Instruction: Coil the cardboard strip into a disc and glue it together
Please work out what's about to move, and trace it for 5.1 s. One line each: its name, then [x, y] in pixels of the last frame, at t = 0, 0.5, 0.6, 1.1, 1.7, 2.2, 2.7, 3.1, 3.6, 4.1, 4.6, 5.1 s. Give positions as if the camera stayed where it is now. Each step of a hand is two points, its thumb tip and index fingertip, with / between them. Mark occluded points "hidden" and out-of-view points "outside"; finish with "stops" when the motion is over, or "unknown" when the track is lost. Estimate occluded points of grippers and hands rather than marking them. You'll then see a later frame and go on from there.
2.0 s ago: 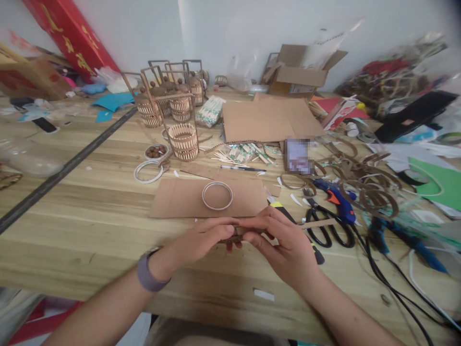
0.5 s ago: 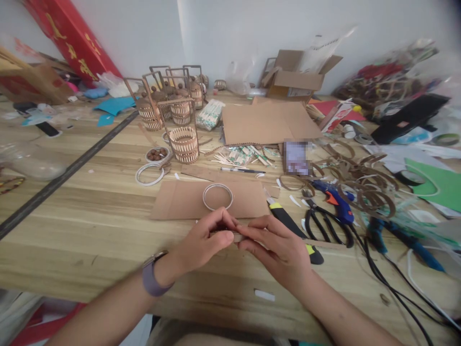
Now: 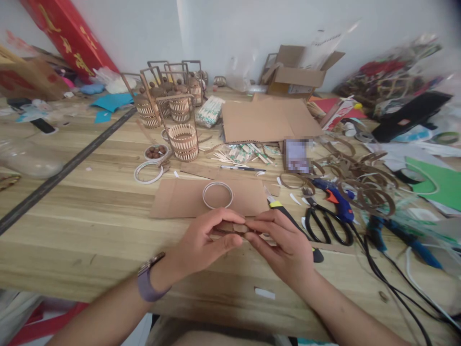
coiled corrugated cardboard strip: [232, 229] [237, 225] [236, 224] [239, 225] [236, 219] [243, 223] [243, 224] [244, 219] [231, 224] [228, 215] [232, 224] [219, 209]
left hand: [245, 237]/[244, 223] [225, 222]/[230, 222] [222, 220]/[227, 222] [236, 227]/[244, 215] [232, 220]/[231, 215] [232, 225]/[242, 220] [229, 228]/[232, 218] [239, 242]/[240, 216] [242, 242]/[235, 207] [240, 236]/[233, 197] [248, 254]/[239, 204] [231, 222]/[226, 191]
right hand: [249, 230]/[242, 226] [246, 229]/[240, 220] [245, 229]/[240, 221] [248, 226]/[241, 221] [253, 223]/[248, 220] [251, 226]/[244, 222] [260, 225]/[252, 218] [267, 222]/[260, 218] [251, 241]/[235, 234] [246, 234]/[253, 227] [244, 234]/[242, 231] [243, 207]/[233, 206]

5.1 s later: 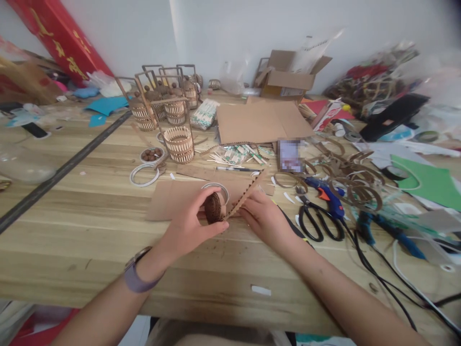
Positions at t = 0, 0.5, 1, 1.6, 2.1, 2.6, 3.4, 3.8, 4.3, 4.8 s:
coiled corrugated cardboard strip: [215, 209] [218, 235] [225, 250] [225, 240] [225, 245] [226, 246] [224, 224] [227, 224] [228, 224] [229, 228]
thin white tape roll: [215, 195] [219, 198] [231, 210] [223, 202] [225, 205] [226, 207] [209, 193] stops
short white tape piece: hidden hidden hidden hidden hidden hidden [270, 189] [245, 219] [241, 220] [240, 221]
left hand: [227, 221]/[222, 191] [226, 259]/[234, 220] [228, 288]/[241, 234] [227, 264]/[236, 224] [228, 269]/[237, 227] [228, 270]/[239, 230] [234, 245]/[234, 207] [238, 246]/[235, 206] [238, 247]/[237, 207] [241, 251]/[240, 210]
right hand: [239, 206]/[229, 206] [230, 206]/[226, 209] [255, 204]/[247, 185] [263, 195]/[256, 191] [250, 204]/[248, 205] [252, 206]/[250, 211] [272, 187]/[274, 191] [245, 220]/[248, 219] [237, 227]/[242, 222] [235, 227]/[242, 219]

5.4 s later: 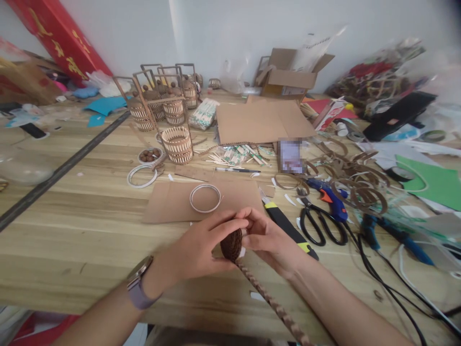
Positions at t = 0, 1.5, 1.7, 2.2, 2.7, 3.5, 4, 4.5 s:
coiled corrugated cardboard strip: [231, 243] [225, 223] stops
short white tape piece: [243, 249] [235, 217] [235, 217] stops
left hand: [240, 266]/[249, 223] [230, 234]/[231, 200] [230, 233]/[231, 200] [230, 234]/[231, 202] [232, 234]/[231, 202] [232, 235]/[231, 203] [230, 235]/[231, 204] [228, 234]/[228, 203]
right hand: [241, 242]/[238, 219] [243, 223]/[238, 228] stops

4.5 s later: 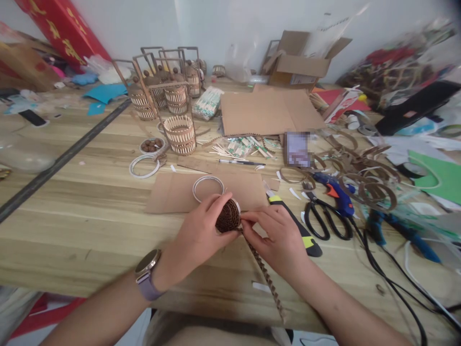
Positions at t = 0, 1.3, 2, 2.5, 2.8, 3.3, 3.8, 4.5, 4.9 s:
coiled corrugated cardboard strip: [228, 216] [230, 220] [225, 209] [231, 215] [237, 224] [240, 227] [236, 214] [233, 214] [234, 218]
left hand: [231, 226]/[233, 195] [227, 230]/[237, 199] [237, 226]/[230, 191] [240, 233]/[237, 196] [241, 240]/[247, 205] [237, 234]/[248, 202] [232, 224]/[242, 193] [237, 223]/[235, 207] [237, 216]/[239, 210]
right hand: [245, 218]/[239, 222] [309, 183]/[308, 178] [276, 204]/[278, 199] [267, 218]/[271, 222] [258, 211]/[261, 213] [248, 216]/[254, 215] [243, 216]/[242, 223] [239, 219]/[242, 220] [244, 219]/[248, 227]

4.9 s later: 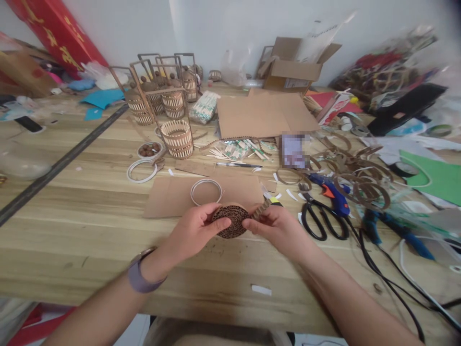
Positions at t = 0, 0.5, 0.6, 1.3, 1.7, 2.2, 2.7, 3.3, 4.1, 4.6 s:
coiled corrugated cardboard strip: [231, 221] [232, 229] [232, 231] [228, 215] [214, 208] [207, 209] [222, 246] [223, 236] [220, 226] [220, 213]
thin white tape roll: [206, 192] [206, 192] [206, 192] [206, 192] [206, 192] [210, 188] [223, 202] [218, 195] [211, 186] [199, 188]
short white tape piece: hidden hidden hidden hidden hidden hidden hidden hidden [274, 177] [253, 183]
left hand: [234, 219]/[236, 212] [232, 227]/[236, 227] [232, 228]/[234, 230] [232, 226]/[235, 200] [222, 220]/[224, 194] [215, 228]/[216, 193] [221, 269]/[234, 231] [223, 256]/[228, 219] [226, 245]/[228, 208] [230, 229]/[226, 196]
right hand: [241, 221]/[246, 229] [242, 233]/[246, 235] [242, 235]/[246, 239] [228, 225]/[242, 236] [226, 237]/[226, 233] [220, 202]/[215, 200] [247, 202]/[242, 189] [250, 196]/[243, 193] [272, 181]/[271, 184] [242, 218]/[246, 185]

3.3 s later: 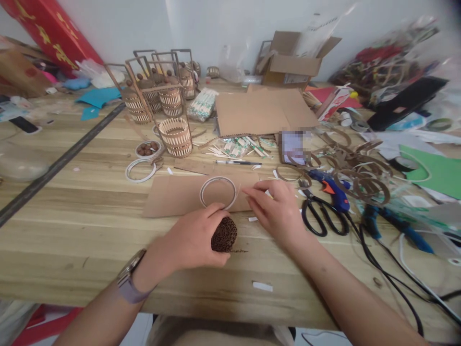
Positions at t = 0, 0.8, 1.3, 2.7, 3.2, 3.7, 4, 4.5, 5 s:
coiled corrugated cardboard strip: [223, 235] [221, 224] [220, 211] [227, 216] [227, 216] [228, 216] [228, 218] [232, 224] [230, 221]
thin white tape roll: [218, 193] [211, 184] [199, 186] stops
short white tape piece: hidden [274, 174] [253, 180] [242, 216] [241, 216] [240, 212] [239, 213] [244, 219] [242, 219]
left hand: [224, 254]/[228, 217] [226, 243]/[229, 206] [231, 227]/[226, 194] [245, 241]/[240, 195] [244, 240]/[239, 196] [246, 242]/[236, 196] [246, 245]/[237, 199] [249, 254]/[244, 206] [247, 244]/[238, 202]
right hand: [251, 194]/[243, 191] [272, 178]/[271, 182] [242, 216]/[246, 182] [244, 214]/[244, 214] [240, 217]/[242, 214] [237, 216]/[242, 212] [237, 218]/[242, 211] [239, 222]/[240, 202] [232, 230]/[245, 220]

